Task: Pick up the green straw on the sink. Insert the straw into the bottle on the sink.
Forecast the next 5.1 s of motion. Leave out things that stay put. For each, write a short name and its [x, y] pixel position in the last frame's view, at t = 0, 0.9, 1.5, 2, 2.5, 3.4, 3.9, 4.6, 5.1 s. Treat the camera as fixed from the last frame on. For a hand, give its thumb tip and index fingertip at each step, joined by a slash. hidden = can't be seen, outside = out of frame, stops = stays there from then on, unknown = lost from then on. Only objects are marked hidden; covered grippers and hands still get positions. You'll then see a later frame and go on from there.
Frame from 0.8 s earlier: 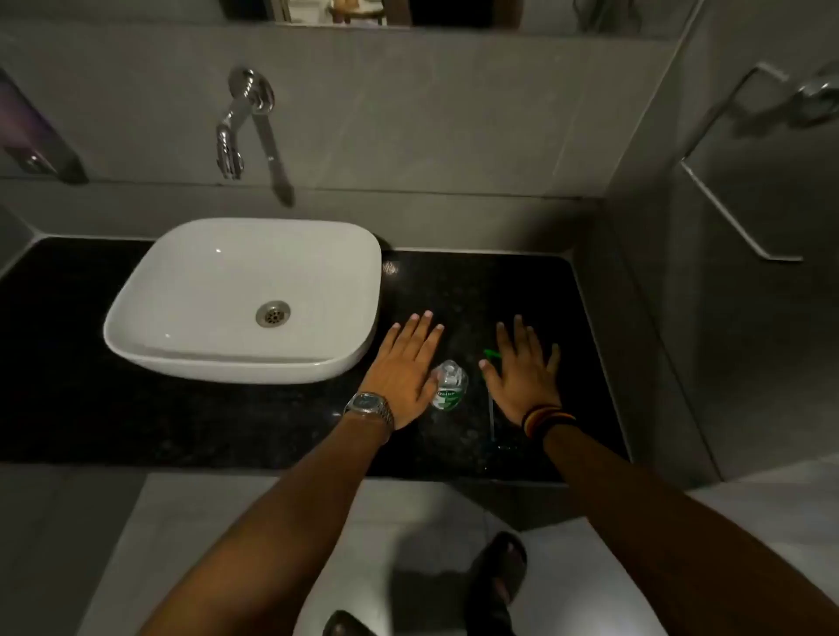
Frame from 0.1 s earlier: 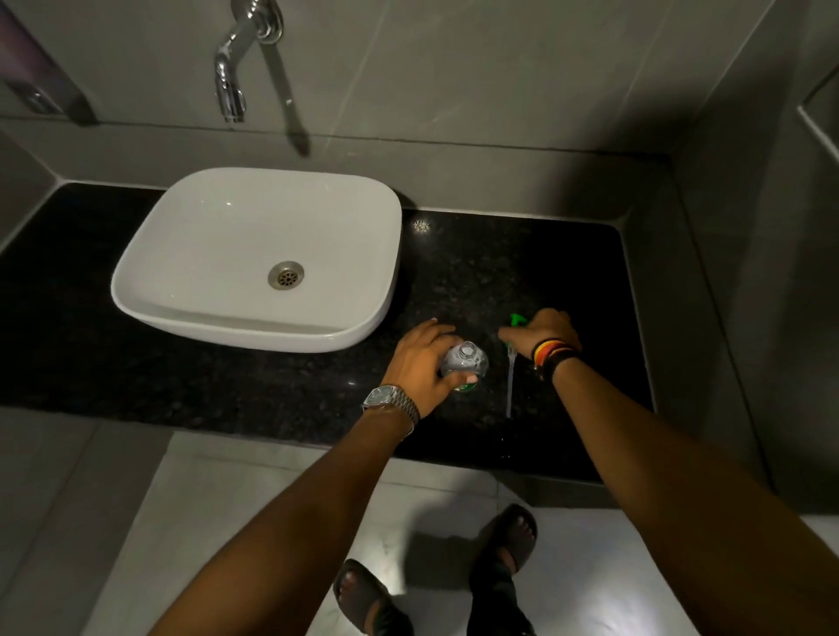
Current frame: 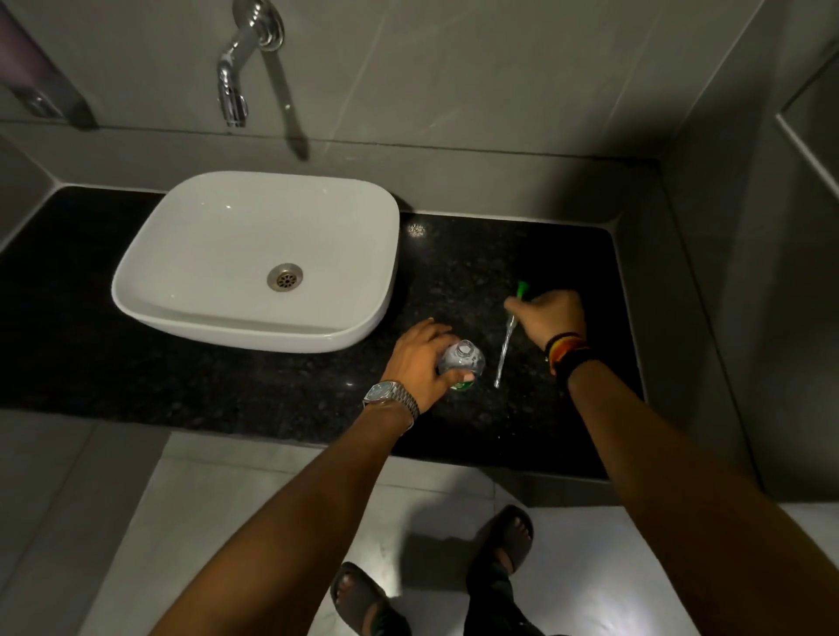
green pump top with clear straw: [513, 319] [475, 332] [469, 341] stops
right hand: [505, 301]/[518, 318] [470, 346]/[481, 335] [463, 359]/[474, 346] [457, 354]/[476, 337] [455, 359]/[470, 342] [455, 357]/[475, 351] [453, 353]/[472, 344] [455, 360]/[470, 341] [455, 358]/[478, 352]

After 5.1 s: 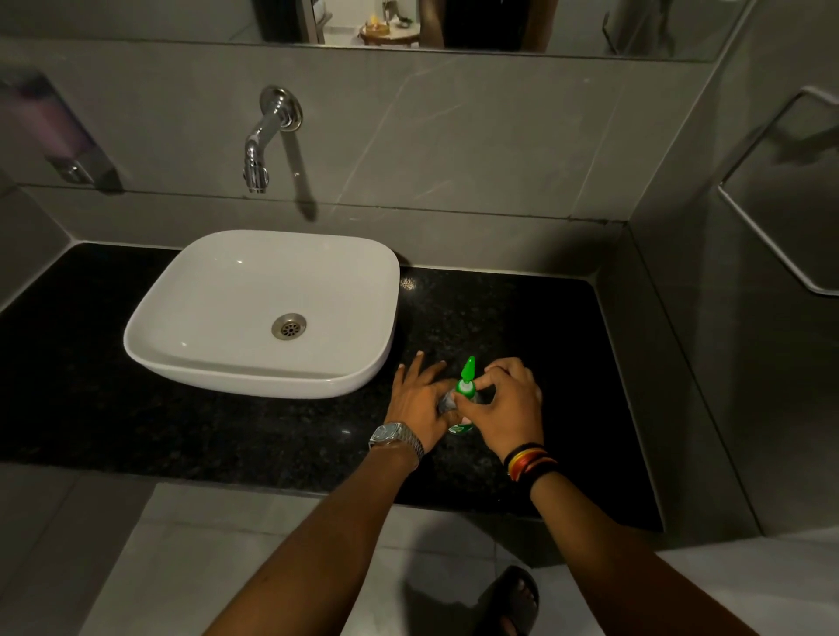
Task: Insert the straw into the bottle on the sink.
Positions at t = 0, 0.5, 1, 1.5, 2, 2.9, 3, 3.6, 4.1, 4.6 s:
right hand: [455, 400]/[477, 394] [450, 396]/[476, 386] [456, 399]/[467, 376] [452, 398]/[476, 386] [450, 403]/[467, 377] [450, 399]/[475, 386] [453, 401]/[469, 376] [450, 400]/[473, 384] [456, 398]/[471, 386] [458, 376]/[473, 372]

